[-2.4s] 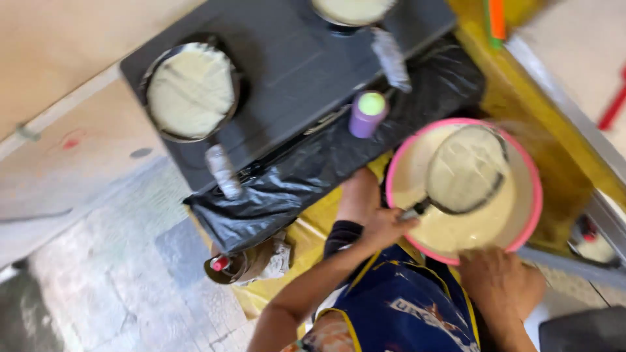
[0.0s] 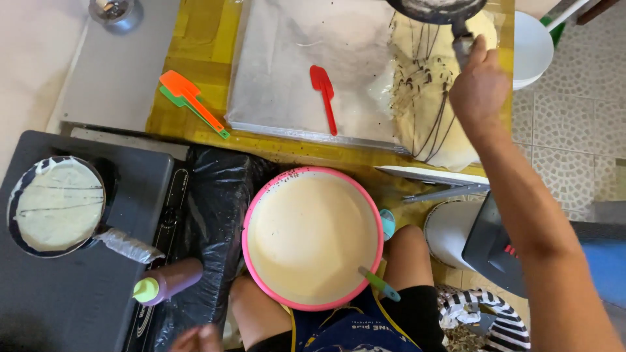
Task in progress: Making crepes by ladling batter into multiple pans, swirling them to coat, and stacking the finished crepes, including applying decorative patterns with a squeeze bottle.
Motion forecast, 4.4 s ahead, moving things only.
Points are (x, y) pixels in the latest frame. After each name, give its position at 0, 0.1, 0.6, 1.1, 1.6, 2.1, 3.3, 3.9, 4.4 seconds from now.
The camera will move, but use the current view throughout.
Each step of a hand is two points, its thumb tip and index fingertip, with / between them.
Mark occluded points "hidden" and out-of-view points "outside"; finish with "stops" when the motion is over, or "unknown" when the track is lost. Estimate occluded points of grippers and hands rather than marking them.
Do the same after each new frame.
black crepe pan with wrapped handle: (436, 8) (389, 25) (105, 311) (140, 347) (317, 281) (304, 278) (313, 264) (464, 311) (500, 342)
purple squeeze bottle with green cap: (170, 280) (170, 280) (187, 271) (206, 262) (372, 275) (384, 300) (181, 270) stops
left hand: (233, 310)/(221, 311) (277, 292)/(265, 279) outside/(221, 351) outside (318, 349)/outside outside outside outside outside
right hand: (465, 80)/(477, 41) (411, 114)/(419, 96) (218, 314)/(239, 325) (198, 285)/(202, 248) (360, 297)/(355, 250) (350, 306)/(372, 269) (368, 234)/(370, 223) (520, 331)/(525, 327) (592, 338)/(592, 332)

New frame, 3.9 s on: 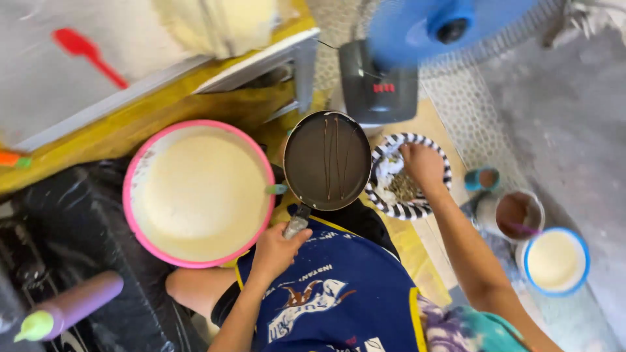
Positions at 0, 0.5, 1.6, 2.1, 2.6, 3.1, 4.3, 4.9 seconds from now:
black crepe pan with wrapped handle: (328, 160) (366, 162) (157, 244) (150, 220) (119, 228) (114, 210) (155, 210) (166, 225)
ladle with green handle: (275, 189) (275, 189) (245, 173) (237, 161) (171, 174) (168, 182) (255, 126) (269, 182)
left hand: (311, 232)/(299, 241) (333, 227)/(317, 229) (201, 296)/(200, 304) (183, 273)/(179, 287) (165, 269)/(181, 276) (199, 245)/(209, 243) (190, 270)/(184, 280) (180, 288)/(173, 287)
right hand: (399, 146)/(406, 141) (429, 111)/(428, 107) (265, 164)/(266, 164) (275, 146)/(259, 133) (228, 165)/(198, 165) (223, 181)/(191, 181) (289, 146)/(283, 128) (264, 196)/(268, 189)

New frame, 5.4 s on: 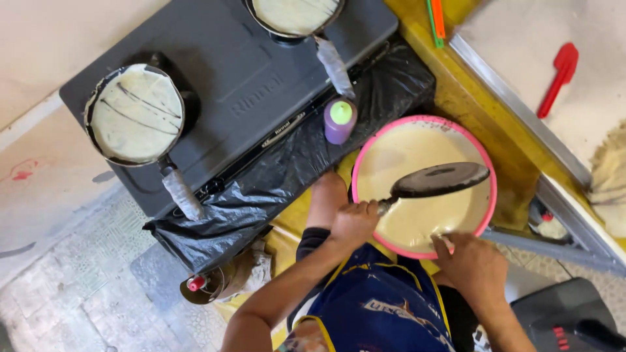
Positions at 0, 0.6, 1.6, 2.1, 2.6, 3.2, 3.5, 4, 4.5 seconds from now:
black crepe pan with wrapped handle: (295, 12) outside outside outside outside (200, 121) (343, 152) (483, 229) (414, 157)
black crepe pan with wrapped handle: (440, 180) (426, 175) outside (285, 5) stops
purple squeeze bottle with green cap: (339, 121) (339, 121) (339, 121) (339, 121) (339, 121) (338, 123) (447, 164) (528, 304) (517, 209)
ladle with green handle: (442, 241) (454, 263) stops
left hand: (374, 204)/(370, 214) (395, 216)/(376, 220) (278, 61)/(286, 72) unknown
right hand: (432, 235)/(446, 240) (332, 56)/(332, 60) outside outside outside/(608, 138) (324, 144)/(353, 104) (428, 165)/(459, 141) (497, 287)/(522, 270) (495, 202)/(523, 189)

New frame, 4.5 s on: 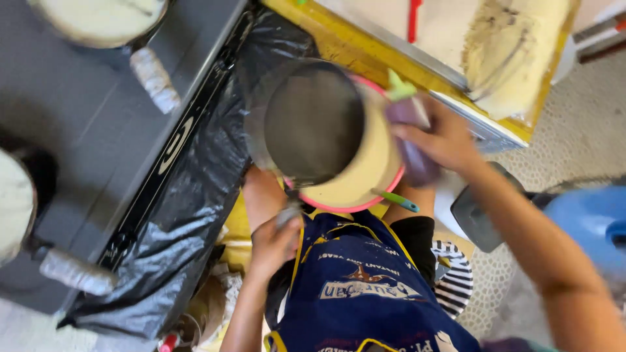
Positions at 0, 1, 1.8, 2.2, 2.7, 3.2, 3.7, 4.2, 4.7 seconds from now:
black crepe pan with wrapped handle: (308, 122) (326, 149) (336, 124) (315, 115) (369, 111) (395, 143) (396, 141) (349, 139) (354, 152)
purple squeeze bottle with green cap: (412, 132) (203, 140) stops
ladle with green handle: (394, 198) (383, 173) (394, 147) (391, 121) (399, 141) (430, 136) (448, 136) (409, 163) (386, 189)
left hand: (297, 221)/(299, 230) (299, 215)/(288, 228) (300, 176)/(296, 192) (290, 178)/(297, 196) (337, 167)/(340, 186) (343, 202)/(336, 215) (342, 208)/(337, 220) (298, 203)/(279, 201) (293, 202)/(292, 202)
right hand: (392, 134)/(410, 112) (402, 181)/(400, 180) (437, 175)/(433, 156) (434, 157)/(434, 138) (439, 176)/(441, 156) (452, 181)/(461, 161) (472, 185)/(483, 167) (433, 187)/(436, 175) (401, 197)/(400, 194)

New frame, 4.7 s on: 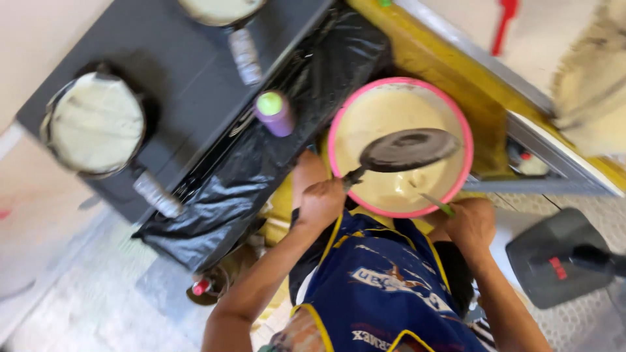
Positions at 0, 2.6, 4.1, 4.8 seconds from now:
black crepe pan with wrapped handle: (95, 125) outside (420, 166) (269, 125)
black crepe pan with wrapped handle: (409, 150) (109, 131) stops
purple squeeze bottle with green cap: (275, 113) (275, 113) (482, 208) (414, 104)
ladle with green handle: (435, 202) (452, 210) stops
left hand: (339, 188)/(338, 188) (346, 144)/(336, 157) (380, 230)/(370, 235) (288, 215)/(289, 228)
right hand: (449, 214)/(449, 212) (622, 64)/outside (447, 208)/(465, 178) (397, 107)/(430, 70)

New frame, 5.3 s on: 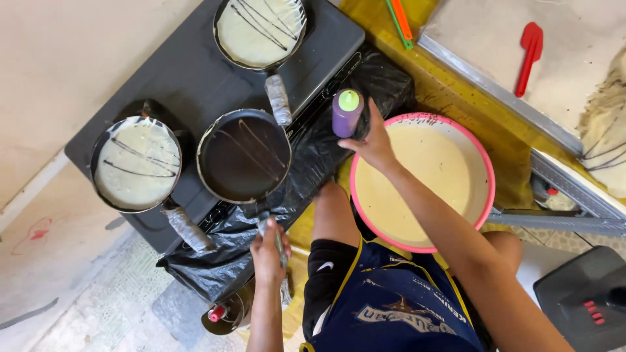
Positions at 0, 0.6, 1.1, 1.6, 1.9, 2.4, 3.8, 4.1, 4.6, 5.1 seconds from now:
black crepe pan with wrapped handle: (245, 156) (239, 103) (239, 103) (239, 103) (239, 103) (239, 103) (297, 120) (406, 159) (414, 144) (413, 132)
ladle with green handle: (471, 243) (471, 243) (471, 243) (471, 243) (471, 243) (471, 243) (512, 208) (507, 212) (494, 173) (501, 168)
left hand: (270, 219)/(280, 231) (424, 181)/(415, 166) outside outside outside outside (307, 252)/(305, 254) (365, 219)/(348, 221) (382, 196)/(373, 206) (395, 216)/(390, 221)
right hand: (340, 142)/(373, 100) outside outside outside outside outside (556, 238)/(553, 223) (558, 249)/(558, 232) (545, 233)/(551, 212) (557, 232)/(561, 210)

